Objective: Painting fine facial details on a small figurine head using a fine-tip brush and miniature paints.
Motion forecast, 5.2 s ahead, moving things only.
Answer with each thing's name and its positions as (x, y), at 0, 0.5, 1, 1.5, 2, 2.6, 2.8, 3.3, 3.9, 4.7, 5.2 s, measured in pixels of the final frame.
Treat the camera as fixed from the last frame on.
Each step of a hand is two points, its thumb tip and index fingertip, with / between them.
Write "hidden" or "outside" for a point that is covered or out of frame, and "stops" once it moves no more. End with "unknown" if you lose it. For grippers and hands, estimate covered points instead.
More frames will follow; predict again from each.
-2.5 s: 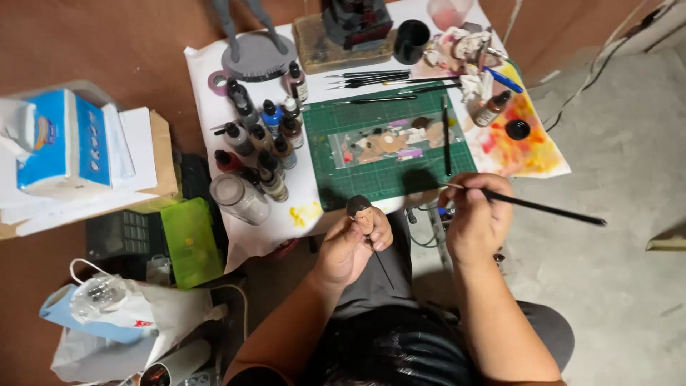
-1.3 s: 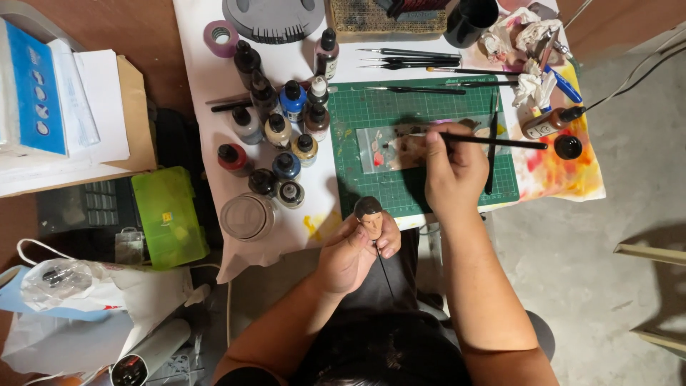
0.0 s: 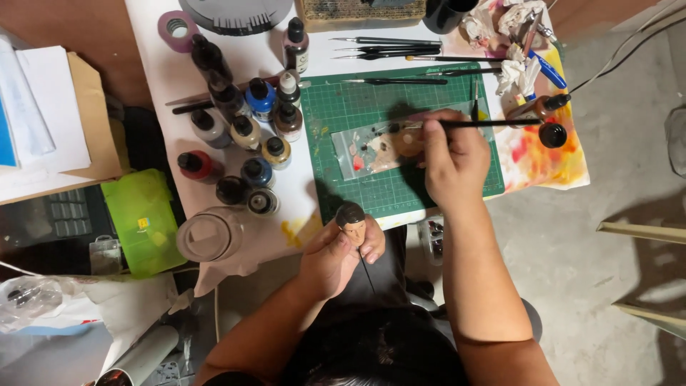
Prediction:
small dark-haired figurine head on a thin rod: (353, 223) (352, 224) (352, 224) (353, 224) (351, 222) (338, 218) (359, 217) (362, 218) (357, 220) (361, 221) (362, 222)
long black fine-tip paintbrush: (472, 124) (456, 123) (441, 127) (445, 127) (493, 143) (636, 149) (627, 148) (625, 149) (476, 125) (453, 126) (433, 134)
left hand: (348, 236)/(355, 247) (348, 237)/(362, 246) (348, 237)/(364, 244) (349, 238)/(364, 245) (347, 234)/(362, 247) (324, 230)/(356, 235) (357, 231)/(374, 235) (358, 233)/(377, 233) (352, 230)/(364, 245) (356, 238)/(368, 245) (356, 236)/(368, 245)
right hand: (435, 123)/(426, 121) (424, 119)/(416, 119) (407, 124)/(400, 124) (409, 125)/(402, 125) (441, 135)/(429, 132) (613, 139)/(607, 137) (601, 139)/(598, 136) (600, 140)/(595, 137) (438, 123)/(432, 131) (427, 123)/(420, 127) (398, 128)/(395, 126)

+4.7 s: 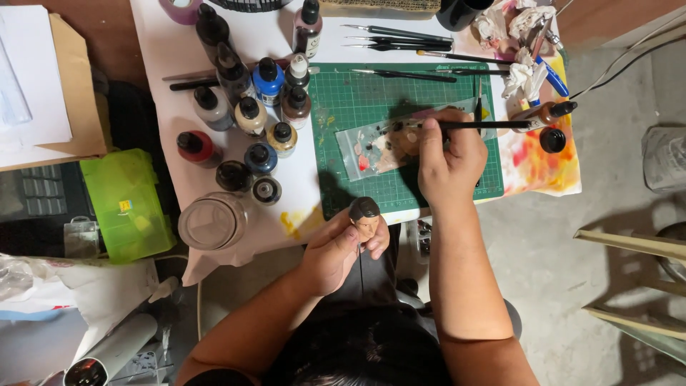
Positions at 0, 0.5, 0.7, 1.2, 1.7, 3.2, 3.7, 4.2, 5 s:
small dark-haired figurine head on a thin rod: (364, 217) (366, 217) (366, 217) (367, 217) (366, 214) (615, 378) (604, 369) (610, 384) outside
long black fine-tip paintbrush: (464, 125) (444, 131) (438, 131) (437, 133) (487, 151) outside outside outside outside
left hand: (358, 233)/(369, 241) (358, 232)/(370, 241) (358, 233)/(370, 241) (358, 233)/(371, 240) (359, 229)/(369, 238) outside outside outside outside
right hand: (438, 120)/(430, 123) (409, 123)/(406, 121) (407, 123)/(402, 123) (405, 126)/(400, 126) (445, 139)/(434, 135) outside outside outside outside

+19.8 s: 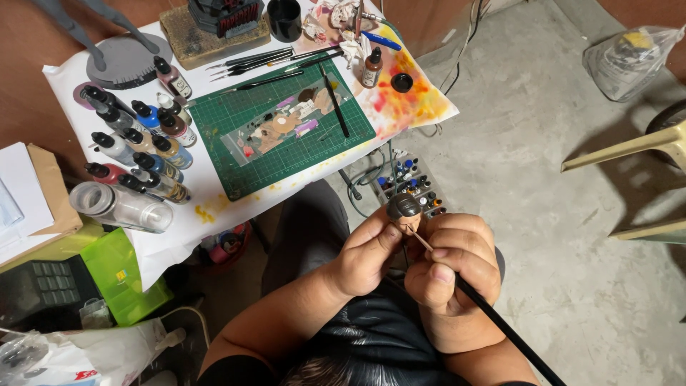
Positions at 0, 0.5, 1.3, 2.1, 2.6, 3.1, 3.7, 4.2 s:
small dark-haired figurine head on a thin rod: (404, 212) (403, 212) (404, 202) (422, 203) stops
long black fine-tip paintbrush: (488, 308) (488, 308) (551, 259) (566, 260) (560, 262) (554, 265) stops
left hand: (399, 227)/(412, 234) (400, 226)/(412, 234) (402, 214)/(410, 222) (410, 216)/(416, 233) stops
right hand: (442, 271)/(435, 257) (442, 269)/(435, 260) (499, 232)/(477, 232) (501, 224)/(477, 230) (493, 222)/(469, 226) (485, 223)/(464, 228) stops

